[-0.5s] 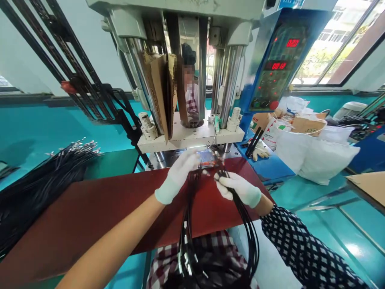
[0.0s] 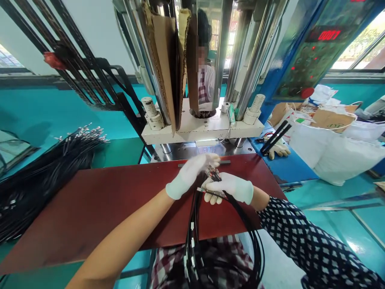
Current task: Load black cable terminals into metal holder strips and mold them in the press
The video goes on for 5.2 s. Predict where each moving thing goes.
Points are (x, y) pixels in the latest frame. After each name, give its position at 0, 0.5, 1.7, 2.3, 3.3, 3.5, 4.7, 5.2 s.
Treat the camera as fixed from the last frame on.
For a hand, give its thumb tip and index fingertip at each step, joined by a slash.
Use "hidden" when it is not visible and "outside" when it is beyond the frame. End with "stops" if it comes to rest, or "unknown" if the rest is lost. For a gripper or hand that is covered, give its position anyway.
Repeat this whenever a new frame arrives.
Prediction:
bundle of black cables with metal terminals: (247, 277) (255, 270) outside (221, 286) (218, 279) stops
metal holder strip: (206, 164) (205, 164) (201, 178) (198, 177) (198, 178) (200, 179) (203, 175) (198, 178)
left hand: (200, 155)/(212, 156) (195, 170)/(193, 168) (203, 173)/(204, 186) (200, 174)/(200, 186) (200, 177)/(199, 189) (200, 177)/(201, 191) (201, 182)/(200, 189) (198, 175)/(199, 188)
right hand: (205, 186)/(203, 191) (209, 191)/(213, 189) (199, 202)/(202, 210) (202, 199)/(206, 202) (208, 197)/(204, 199) (211, 198)/(209, 194) (202, 198)/(204, 199) (209, 189)/(212, 191)

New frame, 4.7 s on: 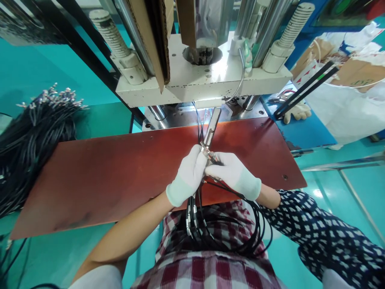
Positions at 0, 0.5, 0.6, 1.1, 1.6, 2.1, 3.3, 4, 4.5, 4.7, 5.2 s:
metal holder strip: (207, 144) (201, 148) (201, 148) (205, 151) (205, 149) (208, 150) (209, 154) (211, 153) (211, 154) (210, 151) (208, 149)
left hand: (205, 152)/(204, 160) (202, 145)/(203, 159) (201, 145)/(204, 158) (207, 151)/(204, 163) (207, 150)/(206, 161) (207, 151)/(207, 162) (208, 153)/(210, 163) (210, 156)/(207, 167) (213, 159)/(206, 167) (212, 155)/(208, 166) (206, 153)/(207, 162)
right hand: (207, 170)/(209, 170) (215, 160)/(218, 162) (214, 160)/(216, 162) (210, 161)/(217, 166) (220, 157)/(215, 156) (221, 160)/(222, 169) (219, 158)/(223, 164) (219, 158)/(223, 162) (217, 158)/(223, 163) (224, 149)/(223, 152) (223, 145)/(223, 154)

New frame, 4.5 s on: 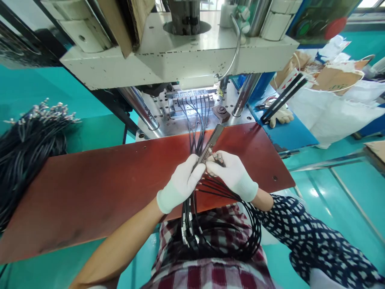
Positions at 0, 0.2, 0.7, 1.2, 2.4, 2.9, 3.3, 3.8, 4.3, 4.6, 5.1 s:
left hand: (204, 165)/(198, 173) (202, 161)/(199, 172) (196, 159)/(199, 168) (202, 163)/(196, 171) (205, 168)/(198, 175) (204, 165)/(199, 175) (200, 162)/(202, 169) (203, 165)/(200, 175) stops
right hand: (208, 163)/(214, 168) (213, 155)/(213, 157) (212, 151)/(213, 159) (210, 156)/(214, 164) (215, 158)/(219, 162) (235, 165)/(234, 154) (256, 159)/(246, 162) (229, 152)/(231, 164) (225, 151)/(227, 162) (228, 154)/(225, 157) (226, 155)/(225, 153)

